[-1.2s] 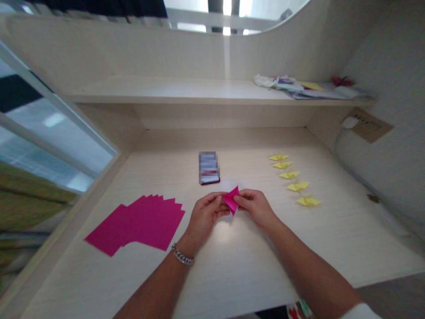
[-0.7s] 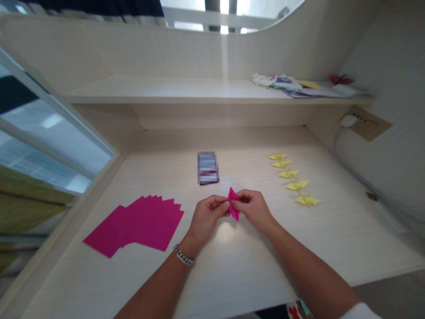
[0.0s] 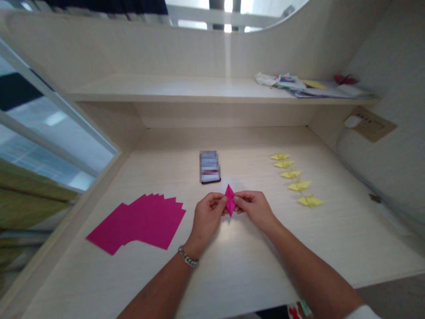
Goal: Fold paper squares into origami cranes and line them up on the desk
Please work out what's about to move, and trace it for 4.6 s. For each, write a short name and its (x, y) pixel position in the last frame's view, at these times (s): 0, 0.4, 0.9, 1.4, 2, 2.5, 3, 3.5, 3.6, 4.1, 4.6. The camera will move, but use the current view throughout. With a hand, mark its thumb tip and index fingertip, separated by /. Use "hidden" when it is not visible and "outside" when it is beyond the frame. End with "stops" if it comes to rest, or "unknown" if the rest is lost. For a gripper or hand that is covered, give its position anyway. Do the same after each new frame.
left hand: (228, 198)/(228, 200) (229, 199)/(227, 200) (231, 201)/(229, 199) (233, 203)/(230, 194) (234, 202)/(228, 190) (234, 204)/(228, 191) (236, 205)/(229, 191) (229, 203)/(228, 200) (228, 204)/(228, 201) (232, 204)/(228, 199) (237, 211)/(237, 214)
right hand: (233, 199)/(228, 199) (232, 199)/(228, 199) (232, 200)/(231, 200) (233, 198)/(232, 197) (234, 195)/(233, 193) (236, 193)/(235, 191) (235, 195)/(234, 192) (234, 204)/(230, 198) (235, 205)/(231, 198) (234, 201)/(236, 198) (230, 204)/(232, 203)

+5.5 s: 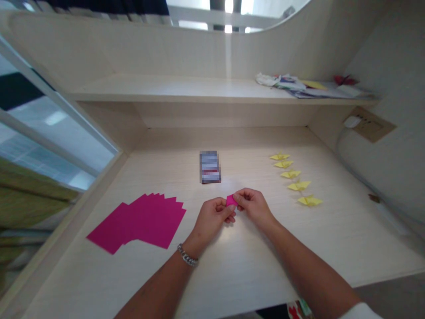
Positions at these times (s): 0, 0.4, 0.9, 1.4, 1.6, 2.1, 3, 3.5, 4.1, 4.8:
folded pink origami paper: (231, 200) (229, 206) (232, 197) (231, 199) (229, 198) (229, 202) (226, 193) (227, 195) (229, 201) (231, 208)
left hand: (237, 206)/(235, 211) (232, 201)/(231, 205) (231, 202)/(231, 202) (230, 200)/(228, 195) (228, 199)/(226, 195) (226, 198)/(228, 199) (227, 200)/(221, 194) (228, 201)/(226, 196) stops
right hand: (233, 196)/(234, 200) (233, 197)/(232, 202) (236, 195)/(236, 192) (234, 198)/(233, 190) (233, 199)/(232, 192) (233, 199)/(233, 192) (232, 204)/(229, 196) stops

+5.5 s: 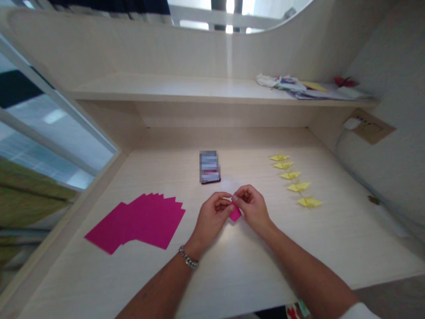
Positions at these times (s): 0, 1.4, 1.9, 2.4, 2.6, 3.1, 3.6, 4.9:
folded pink origami paper: (234, 212) (225, 210) (226, 203) (229, 196) (228, 196) (228, 195) (228, 195) (229, 203)
left hand: (235, 207)/(232, 199) (225, 198)/(225, 200) (223, 196)/(223, 192) (228, 200)/(225, 193) (228, 199)/(225, 192) (227, 199)/(224, 191) (227, 198)/(225, 192) (231, 205)/(222, 196)
right hand: (234, 199)/(237, 196) (223, 217)/(226, 217) (227, 203)/(229, 208) (232, 198)/(231, 190) (232, 199)/(231, 190) (232, 199)/(230, 189) (230, 201)/(230, 194) (231, 203)/(239, 199)

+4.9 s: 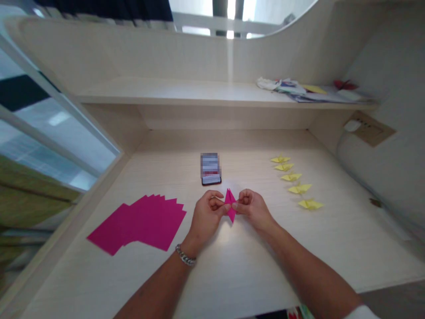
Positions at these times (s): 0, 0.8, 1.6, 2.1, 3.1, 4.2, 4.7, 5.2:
left hand: (232, 206)/(224, 198) (229, 201)/(227, 196) (229, 202)/(226, 197) (230, 206)/(231, 201) (226, 197)/(228, 204) (229, 200)/(222, 190) stops
right hand: (232, 204)/(240, 200) (232, 200)/(227, 197) (233, 201)/(235, 196) (232, 206)/(231, 200) (229, 213)/(225, 209) (230, 204)/(235, 193) (232, 204)/(234, 195) (234, 202)/(236, 196)

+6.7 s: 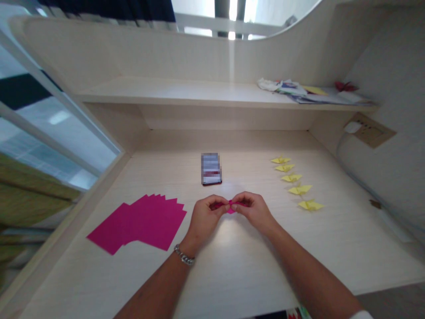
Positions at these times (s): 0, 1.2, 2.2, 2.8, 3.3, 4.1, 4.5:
folded pink origami paper: (231, 207) (234, 212) (231, 212) (232, 213) (228, 199) (232, 210) (232, 213)
left hand: (230, 206)/(230, 205) (231, 210)/(232, 208) (231, 206)/(230, 204) (230, 209)/(228, 202) (226, 201)/(225, 196) (231, 207)/(232, 205) (228, 210)/(231, 207)

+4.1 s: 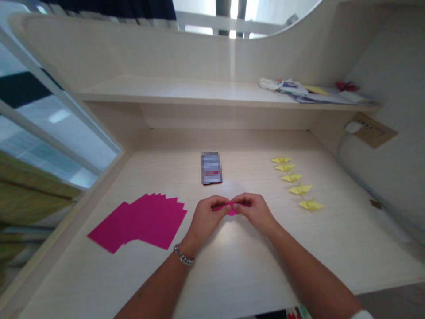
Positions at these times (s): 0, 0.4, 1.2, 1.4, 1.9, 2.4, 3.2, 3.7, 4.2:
folded pink origami paper: (232, 209) (232, 213) (233, 212) (232, 213) (232, 211) (232, 206) (232, 200) stops
left hand: (231, 207)/(232, 204) (228, 210)/(232, 207) (231, 207)/(231, 205) (231, 207)/(229, 204) (231, 208)/(225, 201) (227, 199)/(224, 188) (231, 202)/(231, 202) (231, 203)/(228, 197) (230, 204)/(230, 201)

